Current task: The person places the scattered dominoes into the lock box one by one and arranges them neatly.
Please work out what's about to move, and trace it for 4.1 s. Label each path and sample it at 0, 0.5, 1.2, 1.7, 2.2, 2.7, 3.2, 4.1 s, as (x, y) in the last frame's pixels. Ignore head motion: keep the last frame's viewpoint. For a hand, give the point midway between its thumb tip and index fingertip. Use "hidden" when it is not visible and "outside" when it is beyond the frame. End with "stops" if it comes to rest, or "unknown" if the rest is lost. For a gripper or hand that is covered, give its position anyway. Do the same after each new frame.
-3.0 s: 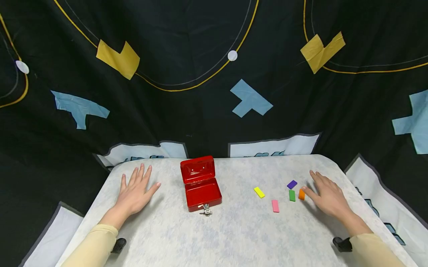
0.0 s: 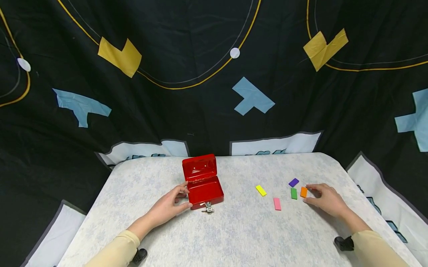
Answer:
orange domino: (304, 192) (304, 192) (304, 192) (304, 192) (304, 192) (304, 192) (304, 192) (294, 181)
right hand: (298, 192) (298, 193) (298, 193) (298, 192) (298, 193) (298, 193) (298, 193) (289, 182)

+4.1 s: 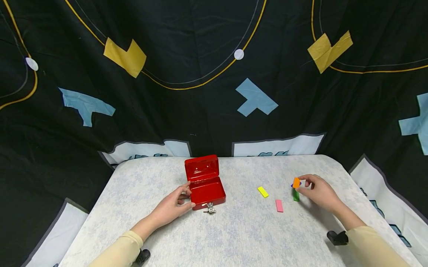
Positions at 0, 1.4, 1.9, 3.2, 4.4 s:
orange domino: (296, 183) (237, 183) (220, 185) (196, 194) (194, 197)
right hand: (291, 183) (233, 183) (216, 184) (192, 193) (191, 196)

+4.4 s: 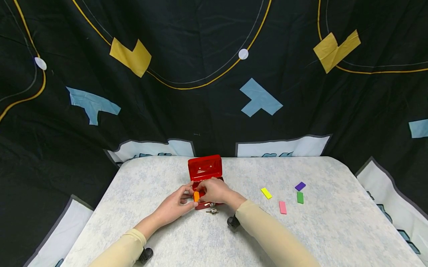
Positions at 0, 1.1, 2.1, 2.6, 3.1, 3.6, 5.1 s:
right hand: (194, 195) (200, 190) (242, 181) (269, 181) (288, 183) (296, 185) (298, 185)

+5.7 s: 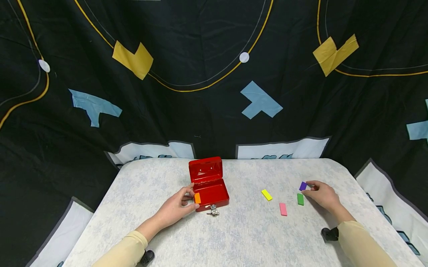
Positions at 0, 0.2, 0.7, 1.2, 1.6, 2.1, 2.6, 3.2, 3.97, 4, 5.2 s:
purple domino: (303, 186) (303, 186) (303, 186) (303, 186) (303, 187) (302, 183) (295, 180) (284, 178) (268, 180) (267, 180) (248, 184)

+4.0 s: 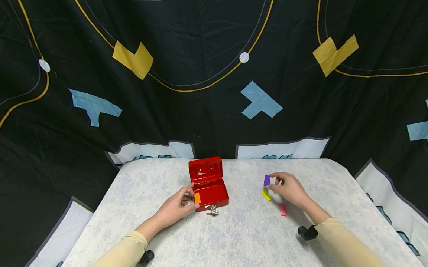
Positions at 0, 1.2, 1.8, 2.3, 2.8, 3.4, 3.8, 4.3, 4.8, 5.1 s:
purple domino: (267, 180) (248, 184) (239, 186) (229, 186) (221, 188) (213, 189) (209, 189) (204, 192) stops
right hand: (263, 180) (244, 184) (234, 185) (225, 186) (217, 187) (210, 188) (206, 188) (201, 192) stops

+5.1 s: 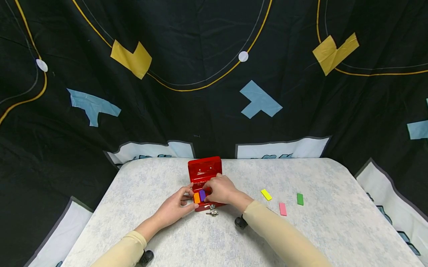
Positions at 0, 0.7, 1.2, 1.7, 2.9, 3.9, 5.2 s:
right hand: (199, 194) (199, 195) (199, 195) (199, 195) (201, 191) (249, 181) (294, 196)

